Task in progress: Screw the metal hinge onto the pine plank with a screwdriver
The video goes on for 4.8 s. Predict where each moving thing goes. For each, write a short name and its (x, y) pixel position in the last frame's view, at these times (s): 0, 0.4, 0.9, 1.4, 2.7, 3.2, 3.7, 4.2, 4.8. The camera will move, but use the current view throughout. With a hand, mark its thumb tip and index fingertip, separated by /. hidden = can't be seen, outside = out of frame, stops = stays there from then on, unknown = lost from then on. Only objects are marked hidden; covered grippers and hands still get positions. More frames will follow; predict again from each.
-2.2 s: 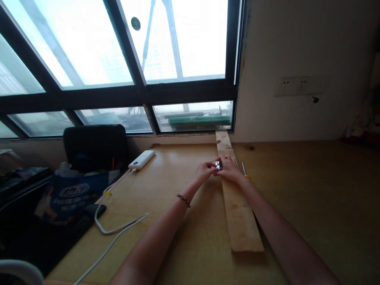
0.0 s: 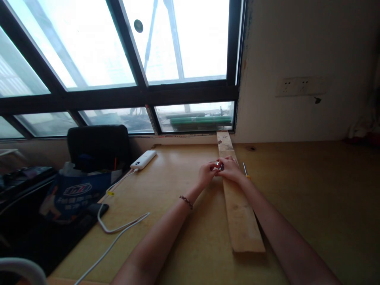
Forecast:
small wooden block: hidden hidden hidden hidden (210, 167) (175, 172) (178, 173) (175, 178) (175, 178)
left hand: (220, 170)/(220, 168) (219, 170)/(220, 168) (220, 170)/(219, 169) (220, 170)/(220, 168) (207, 166)/(202, 170) (171, 164)/(166, 168) (178, 171)/(171, 169) (194, 161)/(194, 160) (211, 198)/(212, 190)
right hand: (215, 175)/(217, 165) (216, 175)/(217, 165) (216, 175)/(217, 164) (216, 174)/(217, 165) (215, 176)/(217, 165) (215, 176)/(217, 168) (215, 176)/(217, 168) (219, 163)/(218, 162) (213, 202)/(210, 196)

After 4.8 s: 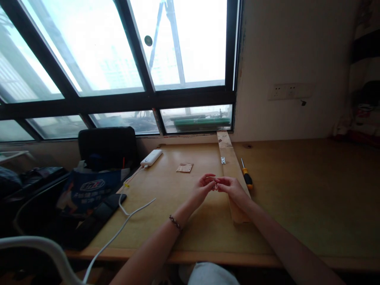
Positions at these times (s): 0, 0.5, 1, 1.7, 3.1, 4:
small dark screws: hidden hidden (215, 180) hidden hidden (193, 166)
left hand: (215, 182)/(215, 177) (216, 184)/(216, 175) (215, 182)/(217, 182) (220, 187)/(220, 183) (194, 167)/(193, 168) (218, 158)/(220, 163)
right hand: (217, 184)/(214, 181) (218, 182)/(218, 184) (217, 187)/(215, 189) (220, 182)/(218, 184) (222, 177)/(222, 180) (242, 167)/(242, 171)

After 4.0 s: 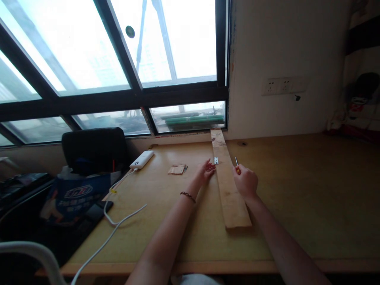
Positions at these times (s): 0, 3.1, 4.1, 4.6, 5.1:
yellow and black screwdriver: (239, 171) (225, 139) (226, 141) hidden hidden
left hand: (210, 159)/(212, 164) (218, 160)/(219, 160) stops
right hand: (234, 168)/(235, 173) (224, 135)/(231, 128) (223, 137)/(231, 129) unknown

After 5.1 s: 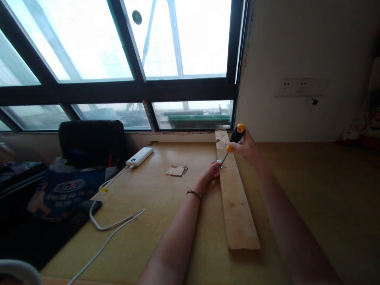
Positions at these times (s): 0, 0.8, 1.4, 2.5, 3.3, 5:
yellow and black screwdriver: hidden (232, 143) (233, 143) (232, 143) (232, 143) (257, 185)

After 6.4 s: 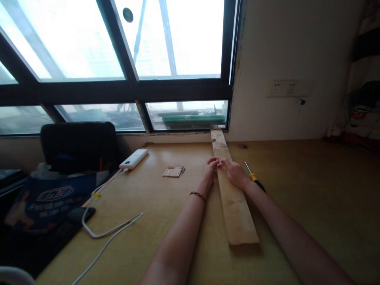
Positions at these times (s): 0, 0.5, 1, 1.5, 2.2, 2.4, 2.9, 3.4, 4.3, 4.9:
small dark screws: hidden hidden hidden hidden hidden (215, 164) hidden hidden (186, 170) (186, 170)
left hand: (219, 162)/(218, 160) (220, 161)/(218, 159) (220, 157)/(218, 156) (213, 162)/(213, 160) (220, 166)/(219, 165) (219, 164)/(219, 163) (195, 166)/(195, 167) (188, 171)/(189, 167) (217, 166)/(217, 166) (217, 165)/(216, 166)

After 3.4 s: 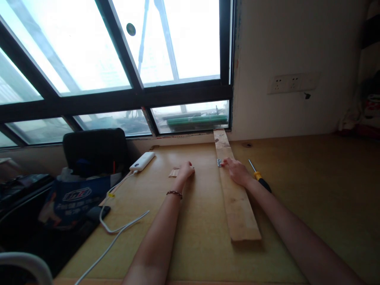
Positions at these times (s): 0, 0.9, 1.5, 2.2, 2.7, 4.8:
metal hinge: (220, 162) (220, 162) (218, 161) (205, 158) (178, 170) (179, 173)
left hand: (192, 171)/(193, 167) (220, 165)/(219, 165) (220, 164)/(219, 165) (203, 161)/(205, 160) (175, 171)/(174, 170) unknown
right hand: (230, 167)/(224, 164) (231, 167)/(224, 163) (230, 167)/(224, 163) (234, 170)/(224, 163) (242, 177)/(236, 170) (243, 174)/(243, 178)

